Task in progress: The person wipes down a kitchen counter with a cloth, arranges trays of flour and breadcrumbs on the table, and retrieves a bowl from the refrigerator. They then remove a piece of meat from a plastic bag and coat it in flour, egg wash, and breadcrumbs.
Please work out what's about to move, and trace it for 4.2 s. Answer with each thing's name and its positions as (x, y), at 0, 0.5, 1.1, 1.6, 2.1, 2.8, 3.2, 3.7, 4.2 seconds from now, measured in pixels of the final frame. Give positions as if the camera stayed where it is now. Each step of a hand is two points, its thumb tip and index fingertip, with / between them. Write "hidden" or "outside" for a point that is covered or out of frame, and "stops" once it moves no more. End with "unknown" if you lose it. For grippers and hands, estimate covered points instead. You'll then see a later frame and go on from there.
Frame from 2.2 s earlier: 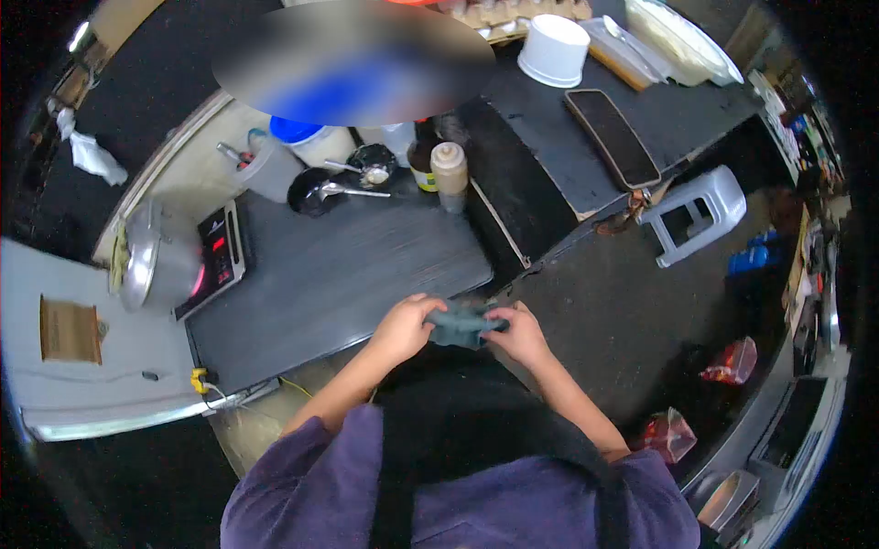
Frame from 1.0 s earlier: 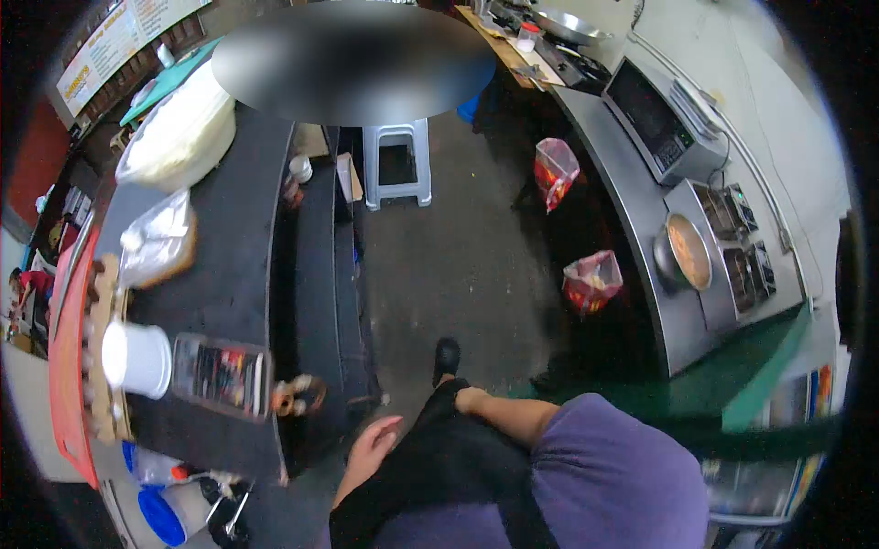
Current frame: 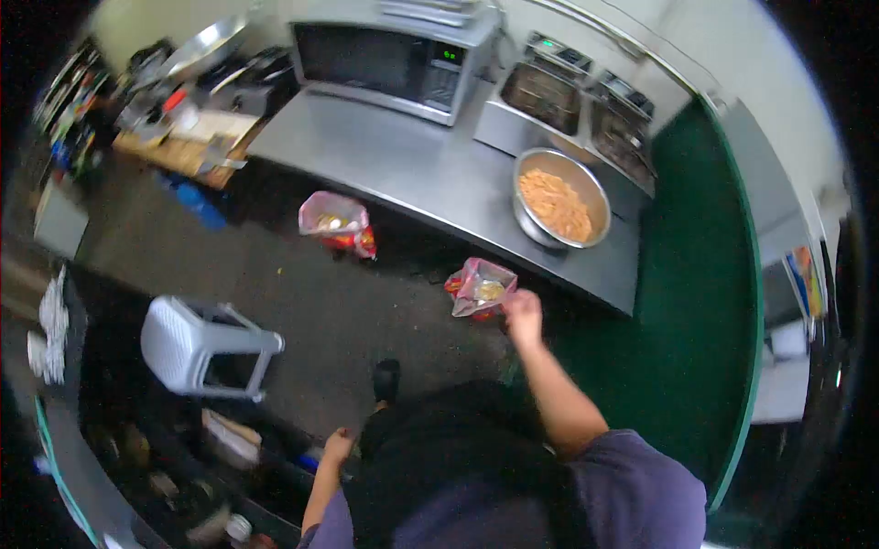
steel bowl of marinated meat: (560, 199) (564, 235) (543, 541) outside outside hidden hidden hidden hidden
left hand: (357, 443)/(355, 436) (315, 329)/(316, 322) (422, 317)/(423, 316) (439, 355)/(446, 357) (463, 417)/(449, 398) (335, 350)/(333, 347) (337, 247)/(337, 242) (350, 10)/(345, 13) outside
right hand: (509, 300)/(513, 295) (584, 277)/(589, 276) outside outside outside (463, 389)/(467, 382) (490, 268)/(488, 259) (523, 58)/(514, 47) (443, 35)/(441, 31)

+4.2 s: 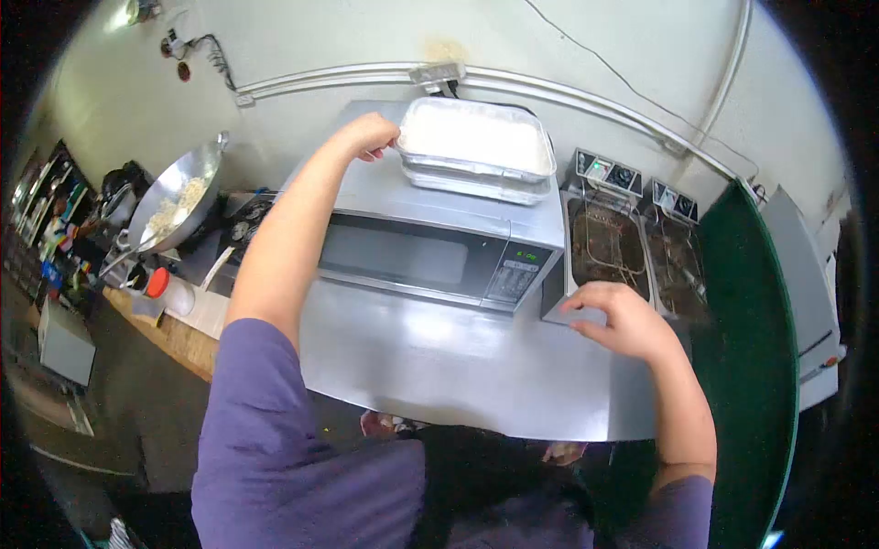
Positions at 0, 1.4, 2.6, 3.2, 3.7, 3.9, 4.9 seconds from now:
clear plastic lid: (475, 135) (340, 86) (433, 141) (325, 152) stops
clear plastic lid: hidden hidden (477, 156) (478, 151) (493, 122) (508, 119) (339, 160)
tray of breadcrumbs: (475, 144) (483, 141) (594, 389) (575, 387) stops
tray of white flour: (475, 184) (475, 184) (475, 184) (475, 184) (475, 184) (475, 184) (476, 157)
left hand: (399, 140)/(390, 147) (270, 106)/(279, 109) (404, 152)/(393, 156) (404, 141)/(395, 142) (426, 101)/(425, 107) (428, 115)/(427, 119) (273, 187)/(274, 178)
right hand: (579, 326)/(572, 311) (557, 169)/(552, 182) (626, 427)/(620, 428) (650, 403)/(656, 393) (590, 293)/(587, 282) (568, 250)/(560, 236) (506, 186)/(507, 182)

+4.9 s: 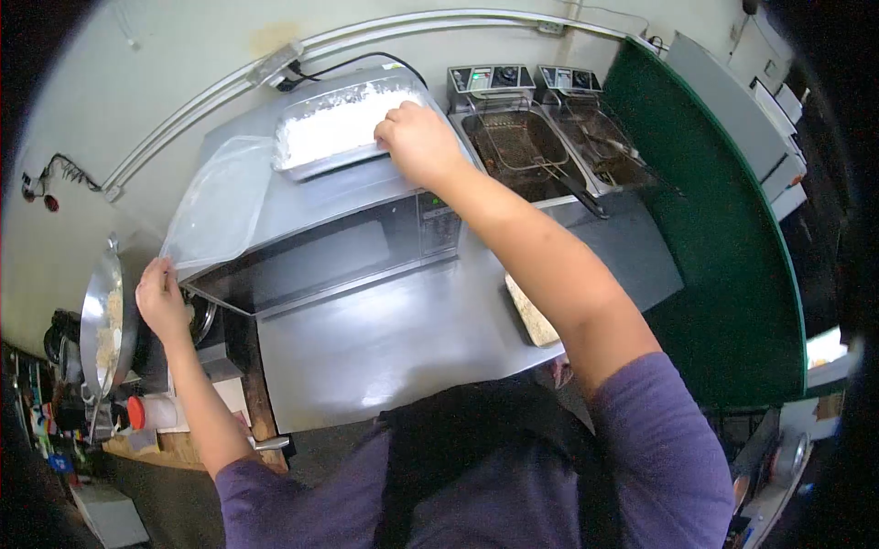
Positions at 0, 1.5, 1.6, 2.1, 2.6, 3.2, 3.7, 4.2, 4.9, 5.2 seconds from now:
clear plastic lid: (213, 206) (272, 185) stops
tray of breadcrumbs: (536, 309) (608, 287) (628, 371) stops
tray of white flour: (346, 126) (655, 268) (657, 273) (653, 261) (655, 264) (655, 264) (655, 264) (655, 264) hidden hidden
left hand: (168, 270)/(164, 262) (574, 332)/(579, 327) (560, 335)/(562, 328) (518, 329)/(509, 329) (516, 314)/(509, 318) (440, 313)/(430, 312) (678, 426)/(680, 426) (740, 443)/(739, 440) (767, 379)/(765, 381) (745, 291)/(742, 299)
right hand: (388, 142)/(387, 137) (674, 301)/(673, 298) (680, 300)/(679, 296) (680, 288)/(678, 283) (645, 393)/(655, 378) (615, 493)/(625, 489) (648, 500)/(654, 495) (697, 453)/(696, 449) (730, 397)/(728, 396) (730, 396)/(729, 394)

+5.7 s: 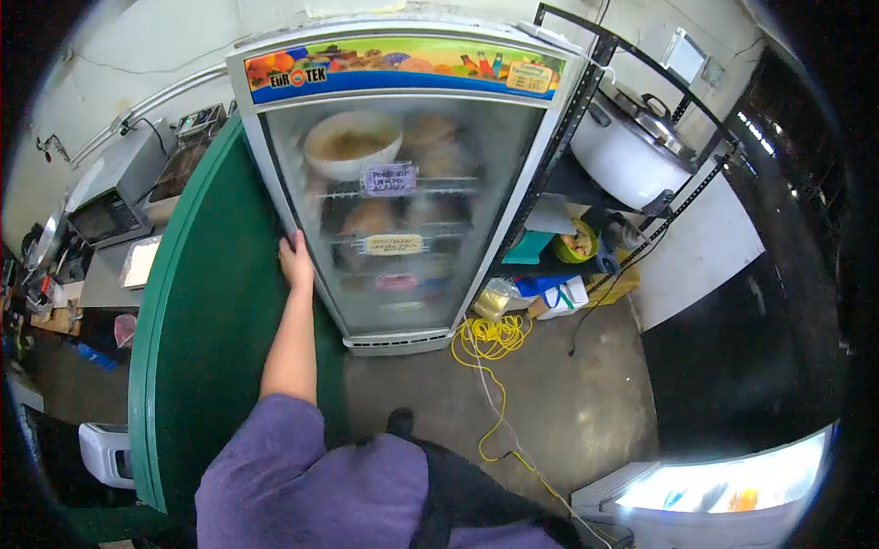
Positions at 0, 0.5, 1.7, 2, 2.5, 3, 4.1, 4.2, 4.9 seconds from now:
glass refrigerator door: (396, 220) (401, 238) (611, 266) (618, 267) (605, 270) (607, 296) (607, 296) (607, 296) (568, 256)
white bowl of egg wash: (353, 144) (353, 144) (355, 143) (353, 143) (354, 177) (344, 345) (362, 385) (365, 387) (365, 394)
small plastic bag with meat: hidden hidden hidden hidden hidden hidden (455, 360) (483, 410) hidden
left hand: (297, 230)/(291, 238) (297, 277)/(294, 289) (327, 137)/(314, 151) (337, 152)/(312, 155) (316, 220)/(287, 193) (322, 379)/(289, 352) (335, 415)/(306, 385) (338, 422)/(308, 390) (344, 417)/(326, 401)
right hand: (504, 475)/(502, 481) (518, 452)/(519, 458) (536, 429)/(549, 408) (548, 414)/(560, 405) (545, 412)/(557, 405) (441, 303)/(440, 299) (457, 361)/(458, 353) (486, 403)/(488, 399) (494, 401)/(494, 401)

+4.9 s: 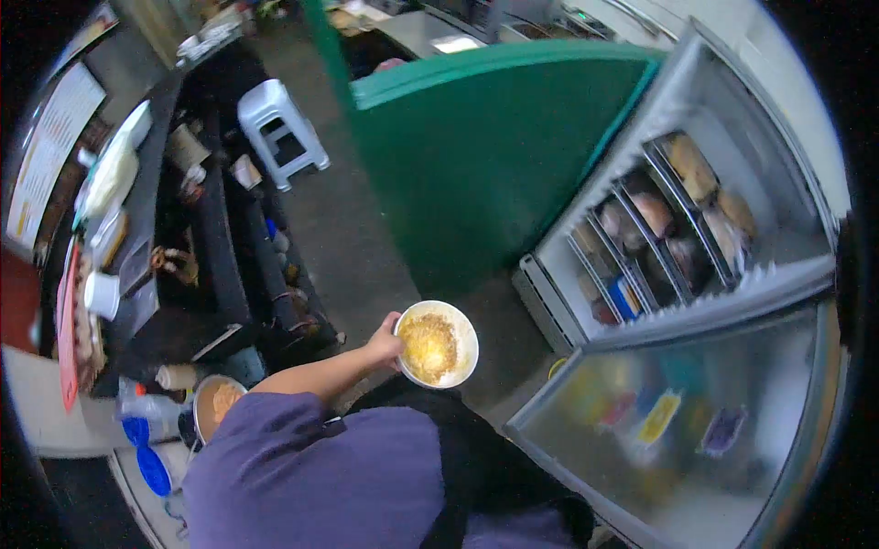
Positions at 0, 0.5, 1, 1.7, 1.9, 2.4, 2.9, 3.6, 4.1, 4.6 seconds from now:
glass refrigerator door: (687, 425) (696, 383) (713, 334) hidden hidden hidden hidden hidden hidden hidden
white bowl of egg wash: (435, 344) (384, 300) (356, 234) (430, 146) (454, 123) (523, 99) (540, 109) stops
small plastic bag with meat: hidden hidden hidden hidden hidden (516, 172) (564, 138) (471, 158) (481, 159) (544, 116)
left hand: (402, 348)/(403, 316) (364, 317)/(348, 300) (343, 248)/(330, 241) (404, 152)/(400, 139) (427, 120)/(429, 107) (502, 90)/(499, 80) (526, 103)/(516, 95) (461, 153)/(458, 154) (455, 146)/(454, 148) (533, 96)/(543, 104)
right hand: (510, 463)/(509, 462) (521, 371)/(517, 370) (498, 335)/(495, 335) (498, 292)/(497, 291) (493, 299)/(491, 298) (518, 170)/(521, 175) (566, 136)/(571, 139) (477, 154)/(482, 161) (486, 163)/(489, 168) (544, 127)/(549, 131)

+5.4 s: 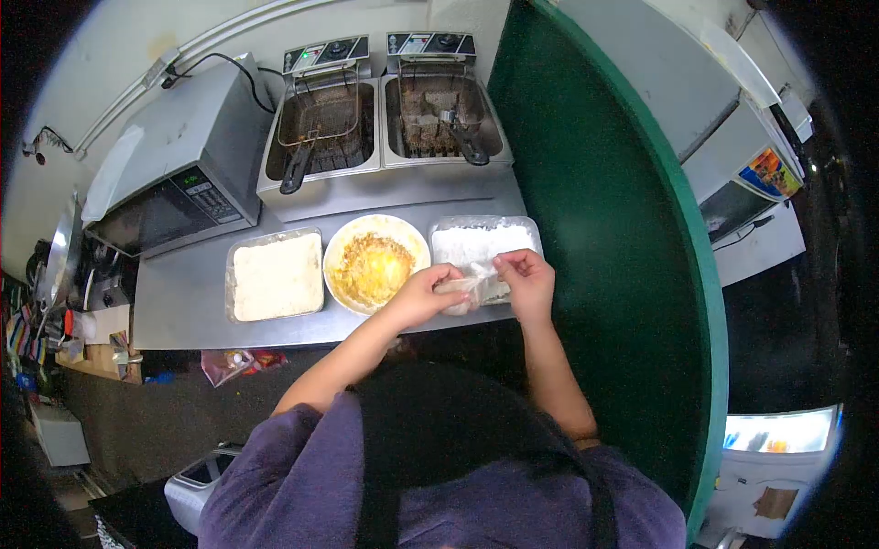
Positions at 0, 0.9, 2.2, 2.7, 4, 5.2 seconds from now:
small plastic bag with meat: (470, 288) (343, 296) (297, 298) (353, 301) (445, 298) (470, 271)
left hand: (467, 297)/(462, 287) (346, 291)/(345, 261) (272, 275)/(273, 265) (319, 296)/(306, 290) (444, 308)/(443, 275) (459, 230)/(459, 235)
right hand: (494, 261)/(497, 259) (331, 278)/(309, 263) (349, 271)/(350, 265) (417, 242)/(417, 239) (487, 271)/(491, 275) (482, 287)/(478, 279)

